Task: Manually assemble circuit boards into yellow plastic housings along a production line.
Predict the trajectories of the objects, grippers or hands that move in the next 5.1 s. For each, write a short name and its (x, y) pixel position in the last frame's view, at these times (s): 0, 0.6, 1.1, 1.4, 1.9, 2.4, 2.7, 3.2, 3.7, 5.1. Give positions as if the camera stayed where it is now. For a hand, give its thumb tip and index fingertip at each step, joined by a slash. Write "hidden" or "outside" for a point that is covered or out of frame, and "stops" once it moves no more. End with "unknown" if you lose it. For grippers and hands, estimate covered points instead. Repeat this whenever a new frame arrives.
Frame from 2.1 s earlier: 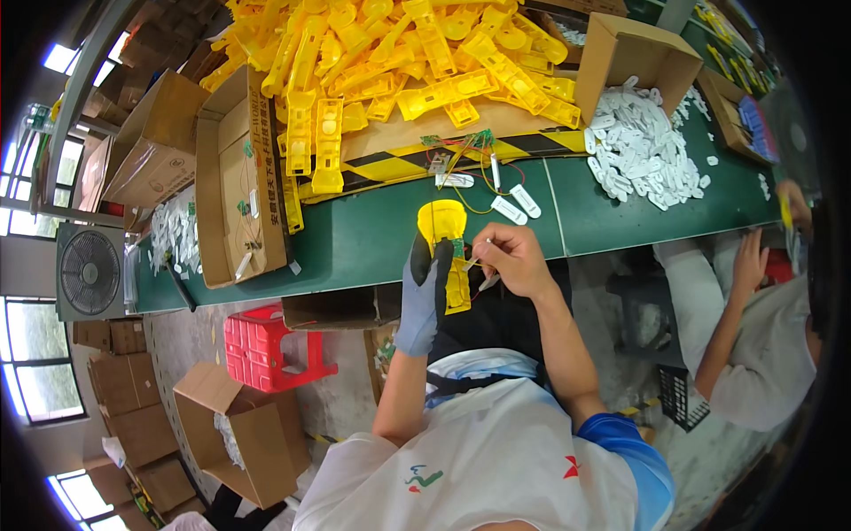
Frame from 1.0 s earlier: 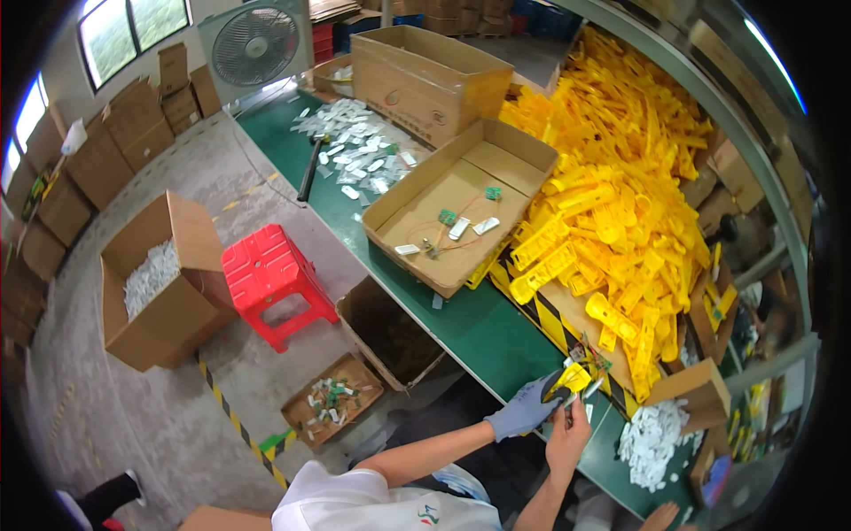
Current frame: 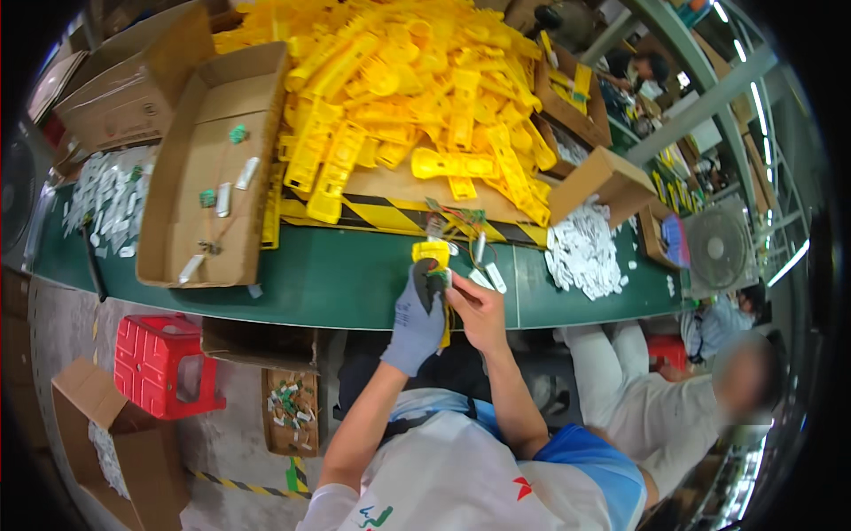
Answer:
yellow plastic housing: (436, 285) (456, 283) (502, 295) (610, 324) (634, 274) (697, 337) stops
green circuit board with wires: (437, 273) (459, 277) (515, 285) (586, 277) (637, 271) (669, 278) hidden hidden hidden hidden
green circuit board with wires: (432, 203) (432, 203) (432, 203) (432, 203) (425, 209) (481, 197) (520, 150) (517, 176) (508, 210) (479, 248)
left hand: (438, 290)/(430, 264) (430, 301)/(427, 284) (494, 329)/(490, 289) (485, 322)/(484, 273) (421, 223)/(418, 207) (452, 207)/(470, 177) (426, 227)/(422, 183) (467, 218)/(447, 169) (450, 222)/(462, 197) (436, 270)/(441, 250)
right hand: (449, 294)/(447, 272) (446, 304)/(443, 279) (475, 343)/(500, 292) (596, 333)/(614, 320) (642, 283)/(649, 278) (502, 198)/(494, 182) (525, 157)/(523, 152) (525, 185)/(525, 182) (504, 222)/(506, 194) (506, 259)/(503, 248)

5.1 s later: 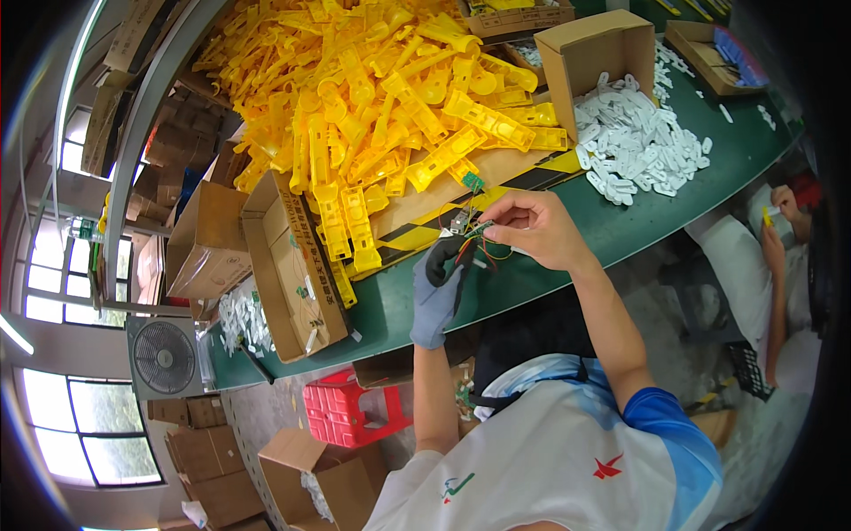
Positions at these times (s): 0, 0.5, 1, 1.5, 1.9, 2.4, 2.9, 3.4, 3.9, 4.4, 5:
green circuit board with wires: (476, 230) (482, 210) (469, 233) (469, 245) (467, 249) (472, 264) (504, 244) (512, 232) (480, 284) (465, 277) (467, 273)
yellow plastic housing: (445, 157) (445, 157) (445, 157) (445, 157) (445, 157) (445, 157) (445, 155) (362, 180) (461, 298) (466, 291) (473, 288)
left hand: (462, 264)/(458, 244) (490, 285)/(480, 261) (464, 266)/(450, 244) (454, 269)/(460, 249) (452, 269)/(427, 239) (464, 278)/(397, 256) (429, 188)/(400, 154) (338, 207)/(290, 197) (421, 270)/(447, 247) (430, 276)/(437, 259) (442, 272)/(454, 263)
right hand: (490, 234)/(486, 223) (497, 220)/(498, 209) (482, 240)/(481, 229) (481, 255)/(481, 242) (478, 259)/(477, 248) (484, 271)/(481, 263) (514, 255)/(511, 241) (519, 240)/(517, 227) (494, 284)/(489, 276) (476, 277)/(476, 270) (479, 270)/(480, 265)

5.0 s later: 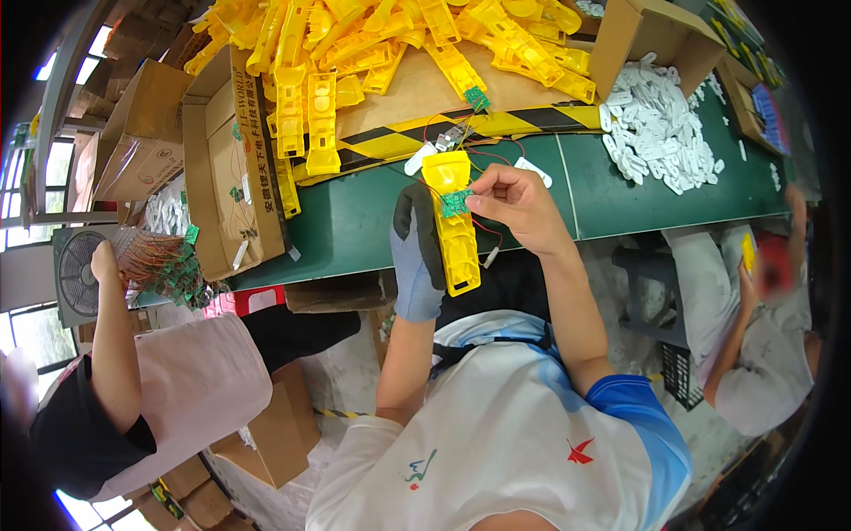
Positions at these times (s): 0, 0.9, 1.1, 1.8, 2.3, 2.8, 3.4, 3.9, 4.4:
green circuit board with wires: (455, 203) (438, 189) (447, 192) (473, 186) (479, 178) (462, 180) stops
yellow plastic housing: (453, 222) (443, 211) (449, 213) (472, 204) (480, 196) (468, 198) stops
small white plastic piece: hidden hidden hidden (638, 163) (506, 187) (504, 212) (502, 188) (489, 186) (485, 189)
left hand: (425, 195)/(439, 187) (419, 201)/(421, 188) (437, 199)/(430, 190) (460, 193)/(424, 157) (461, 189)/(451, 168) (457, 195)/(448, 172) (466, 192)/(462, 171) (470, 197)/(464, 178) (477, 197)/(469, 183)
right hand: (469, 203)/(471, 197) (453, 192)/(459, 195) (460, 195)/(467, 201) (640, 167)/(641, 160) (521, 191)/(515, 176) (500, 217)/(502, 209) (489, 203)/(493, 178) (489, 205)/(486, 169) (489, 205)/(484, 175)

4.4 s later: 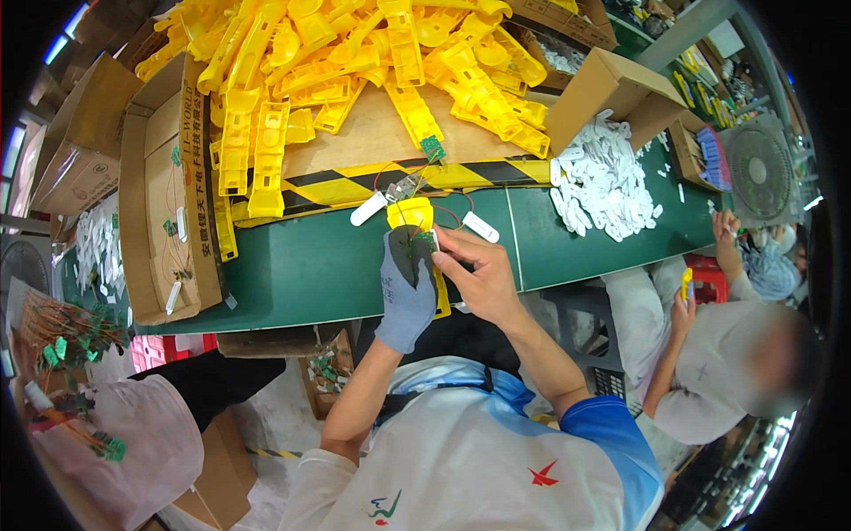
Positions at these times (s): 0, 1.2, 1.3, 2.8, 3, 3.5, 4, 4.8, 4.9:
green circuit board with wires: (423, 239) (671, 215) (668, 213) (677, 204) (677, 204) (677, 204) hidden hidden hidden
yellow plastic housing: (424, 255) (669, 220) (666, 217) (675, 218) stops
green circuit board with wires: (432, 149) (432, 149) (432, 149) (397, 201) (411, 233) (402, 245) (418, 229) (417, 291) (424, 292)
left hand: (424, 249)/(416, 234) (368, 221)/(347, 182) (374, 213)/(354, 173) (392, 244)/(398, 212) (411, 268)/(400, 236) (394, 267)/(376, 234) (408, 272)/(399, 256) (311, 186)/(279, 162) (292, 179)/(245, 158)
right hand: (438, 259)/(434, 228) (659, 227)/(677, 215) (658, 223)/(675, 210) (425, 213)/(422, 196) (436, 232)/(430, 223) (430, 257)/(422, 242) (441, 247)/(440, 234) (436, 295)/(429, 285) (439, 297)/(433, 287)

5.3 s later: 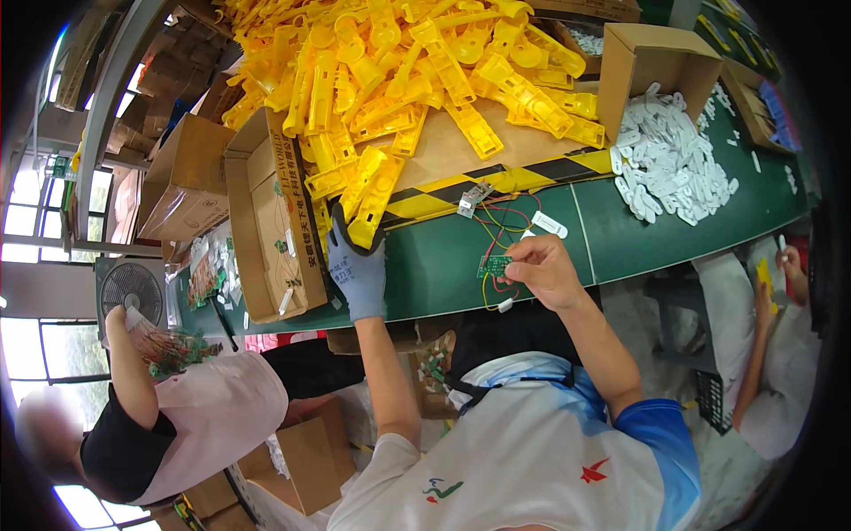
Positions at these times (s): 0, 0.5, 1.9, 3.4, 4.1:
green circuit board with wires: (499, 265) (474, 268) (480, 244) (481, 242) (489, 243)
yellow plastic housing: (376, 199) (428, 260) (482, 265) stops
small white plastic piece: hidden hidden hidden (658, 207) (565, 232)
left hand: (379, 234)/(336, 208) (392, 224)/(410, 212) (473, 253)/(473, 237) (480, 240)/(462, 214) (488, 244)/(476, 220)
right hand: (508, 271)/(504, 260) (490, 272)/(484, 259) (496, 247)/(495, 244) (664, 210)/(669, 206) (565, 241)/(564, 221)

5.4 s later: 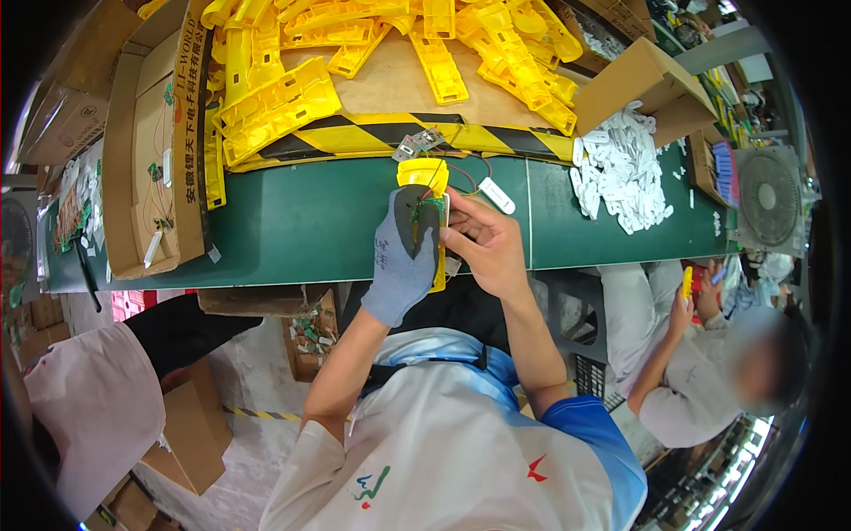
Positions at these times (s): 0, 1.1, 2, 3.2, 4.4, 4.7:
left hand: (435, 216)/(426, 193) (418, 214)/(410, 193) (416, 199)/(414, 184) (421, 198)/(414, 190) (425, 211)/(422, 189) (422, 210)/(407, 183)
right hand: (442, 234)/(444, 187) (437, 229)/(439, 193) (440, 239)/(449, 199) (443, 237)/(450, 203) (450, 233)/(455, 203) (451, 231)/(459, 203)

